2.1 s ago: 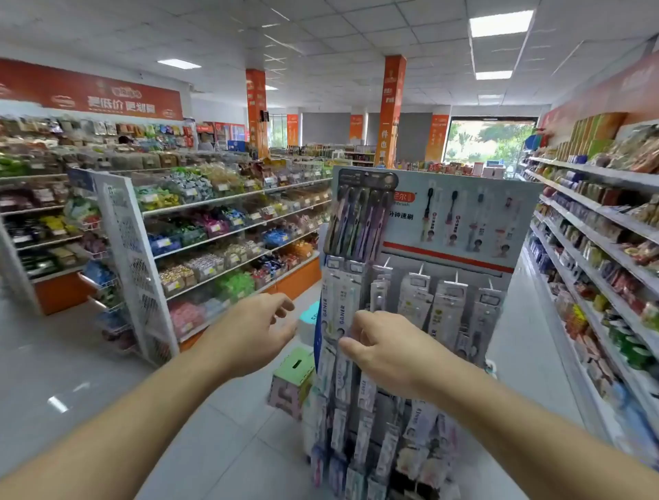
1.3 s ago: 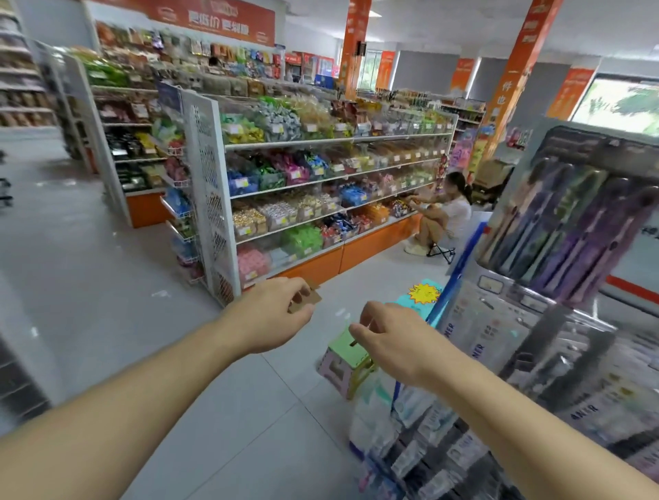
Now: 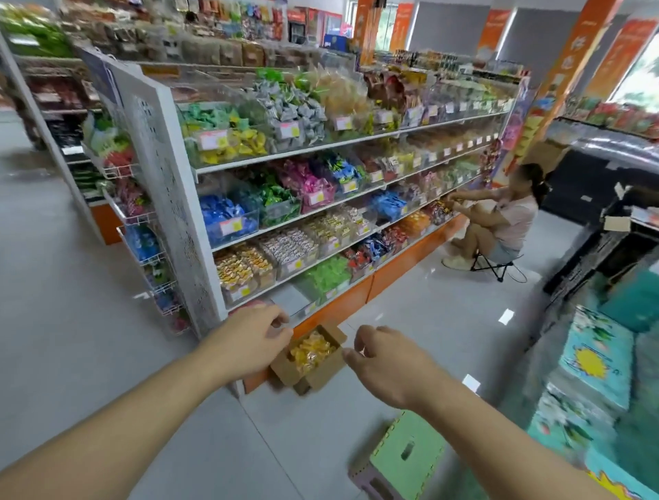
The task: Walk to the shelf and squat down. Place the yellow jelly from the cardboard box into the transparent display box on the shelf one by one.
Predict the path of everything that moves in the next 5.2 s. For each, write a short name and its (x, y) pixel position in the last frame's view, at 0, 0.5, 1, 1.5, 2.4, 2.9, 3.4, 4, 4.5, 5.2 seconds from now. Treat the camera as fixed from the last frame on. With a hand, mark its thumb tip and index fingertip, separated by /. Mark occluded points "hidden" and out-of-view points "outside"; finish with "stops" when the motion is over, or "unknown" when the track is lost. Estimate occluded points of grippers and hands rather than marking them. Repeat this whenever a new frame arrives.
yellow jelly cup: hidden hidden hidden hidden hidden hidden hidden hidden (311, 331) (299, 302)
yellow jelly cup: hidden hidden hidden hidden hidden hidden hidden (310, 342) (315, 325) (307, 299)
left hand: (293, 327)/(289, 324) (288, 248)/(286, 255) (284, 229)/(283, 233) (297, 276)/(299, 279) (312, 334)/(309, 334) (323, 346)/(318, 345) (316, 344)/(305, 342) (307, 350)/(303, 349) (316, 334)/(311, 328) (301, 307)/(297, 296)
right hand: (345, 344)/(358, 352) (326, 247)/(337, 255) (305, 226)/(313, 231) (306, 271)/(311, 272) (319, 335)/(318, 332) (332, 340)/(332, 337) (322, 343)/(316, 334) (310, 347)/(305, 339) (316, 333)/(309, 321) (301, 308)/(296, 301)

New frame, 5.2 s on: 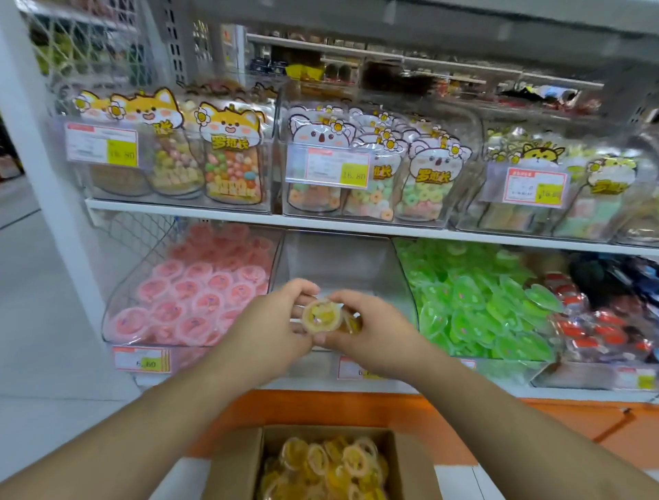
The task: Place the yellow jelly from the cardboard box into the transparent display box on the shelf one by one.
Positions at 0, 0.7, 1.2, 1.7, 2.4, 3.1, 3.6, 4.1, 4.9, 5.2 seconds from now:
yellow jelly cup: (321, 316) (309, 299) (304, 298) (297, 290) (298, 282) stops
yellow jelly cup: (350, 323) (327, 301) (330, 292) (323, 284) stops
yellow jelly cup: hidden hidden hidden hidden hidden hidden hidden hidden (354, 455) (377, 415)
yellow jelly cup: hidden hidden hidden hidden hidden hidden hidden hidden (337, 460) (354, 430)
yellow jelly cup: hidden hidden hidden hidden hidden hidden hidden hidden (314, 454) (331, 410)
left hand: (318, 337)/(324, 295) (295, 290)/(288, 263) (289, 289)/(289, 256) (291, 290)/(290, 258) (287, 289)/(289, 258) (306, 320)/(306, 280) (329, 471)/(328, 427) (314, 482)/(326, 451) (325, 472)/(331, 441) (345, 430)/(350, 396)
right hand: (313, 336)/(319, 310) (305, 316)/(314, 279) (320, 299)/(326, 279) (304, 314)/(299, 283) (307, 318)/(306, 280) (320, 339)/(323, 292) (353, 491)/(351, 437) (334, 483)/(345, 444) (339, 472)/(341, 446) (351, 447)/(352, 423)

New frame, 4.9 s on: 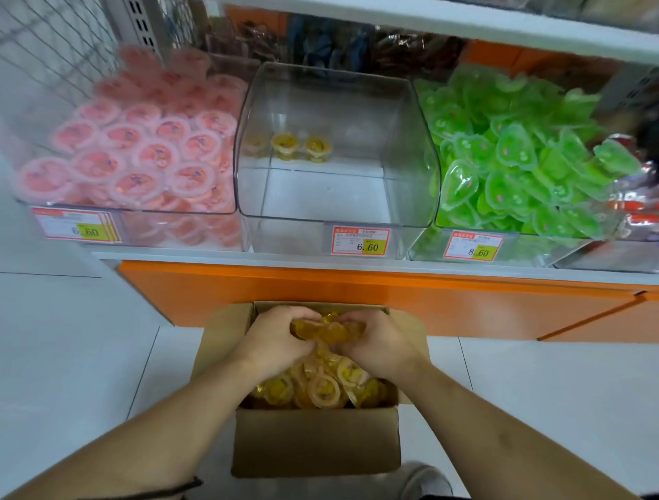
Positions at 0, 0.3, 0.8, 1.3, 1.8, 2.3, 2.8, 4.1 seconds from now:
yellow jelly cup: (348, 330) (380, 292) (374, 154) (352, 180) (351, 151) (339, 144) (336, 141) (336, 136)
yellow jelly cup: (329, 333) (349, 307) (349, 174) (330, 201) (328, 203) (328, 203) (328, 203) (332, 170)
yellow jelly cup: (306, 328) (322, 286) (300, 155) (296, 180) (293, 199) stops
left hand: (317, 344)/(324, 316) (337, 307)/(345, 271) (301, 176)/(305, 141) (302, 201)/(303, 163) (291, 142)/(285, 91) (279, 151)/(267, 100) (277, 154)/(270, 101) (276, 163)/(268, 107)
right hand: (332, 344)/(335, 321) (344, 324)/(347, 300) (342, 187)/(353, 170) (343, 204)/(341, 187) (337, 168)/(341, 159) (351, 172)/(344, 150) (337, 176)/(333, 147) (330, 188)/(330, 178)

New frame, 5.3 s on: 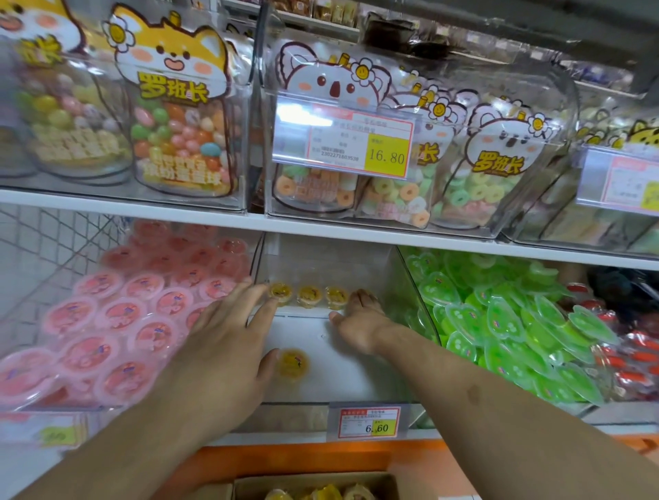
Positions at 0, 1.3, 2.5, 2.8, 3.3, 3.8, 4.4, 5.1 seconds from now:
yellow jelly cup: (291, 364) (285, 338) (280, 322) (278, 323) (280, 315) stops
left hand: (281, 344)/(277, 288) (280, 341)/(279, 287) (280, 344)/(282, 288) (279, 345)/(281, 288) (304, 396)/(301, 322) outside outside outside
right hand: (332, 309)/(358, 290) (281, 355)/(278, 324) (280, 356)/(271, 305) (275, 356)/(270, 305) (314, 378)/(306, 336) outside outside outside/(335, 483)

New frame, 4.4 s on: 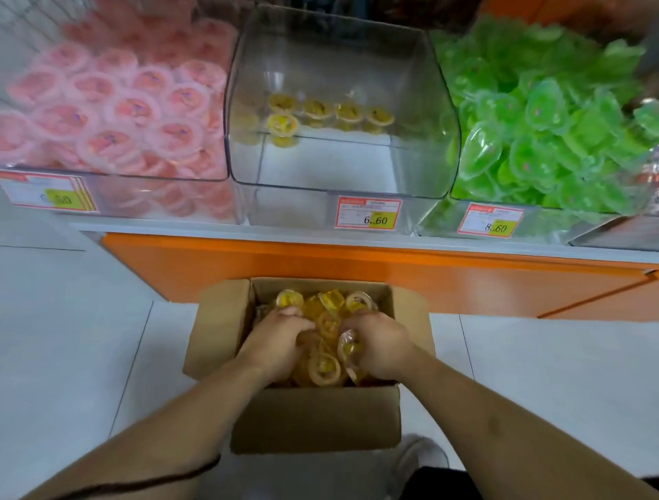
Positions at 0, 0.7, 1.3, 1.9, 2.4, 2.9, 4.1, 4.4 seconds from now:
yellow jelly cup: hidden (323, 296) (315, 136) (309, 155) (308, 154) (305, 154) (315, 131) (316, 132)
yellow jelly cup: (350, 345) (366, 297) (368, 126) (335, 148) (338, 133) (342, 109) (342, 109) (341, 118)
left hand: (302, 342)/(318, 321) (327, 290)/(314, 280) (314, 115)/(298, 128) (266, 131)/(257, 77) (265, 123)/(263, 83) (268, 124)/(267, 80) (269, 129)/(268, 92) (270, 133)/(269, 92)
right hand: (350, 354)/(338, 330) (353, 310)/(332, 263) (311, 173)/(318, 134) (315, 177)/(325, 138) (325, 164)/(333, 142) (307, 168)/(299, 142) (310, 165)/(313, 120) (319, 170)/(330, 122)

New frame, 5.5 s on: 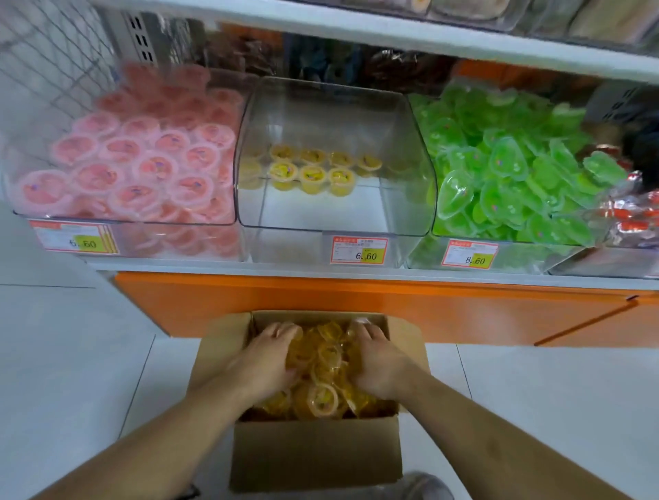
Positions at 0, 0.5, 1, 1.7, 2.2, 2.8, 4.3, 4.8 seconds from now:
yellow jelly cup: hidden (299, 346) (304, 352) (322, 307) (312, 176) (305, 196) (280, 196) (280, 196)
yellow jelly cup: hidden hidden hidden (346, 311) (343, 167) (328, 201) (316, 199) (316, 199)
yellow jelly cup: hidden (346, 343) (341, 353) (364, 304) (362, 169) (351, 222) (357, 197) (365, 175)
left hand: (304, 367)/(301, 319) (316, 354)/(312, 329) (304, 352)/(317, 338) (322, 314)/(336, 290) (287, 180)/(327, 161) (330, 186)/(326, 148) (263, 183)/(268, 148) (267, 187)/(267, 166)
right hand: (350, 378)/(351, 318) (349, 361)/(338, 321) (344, 365)/(330, 332) (354, 332)/(337, 286) (350, 197)/(334, 145) (346, 218)/(337, 181) (328, 200)/(351, 196) (333, 180)/(356, 173)

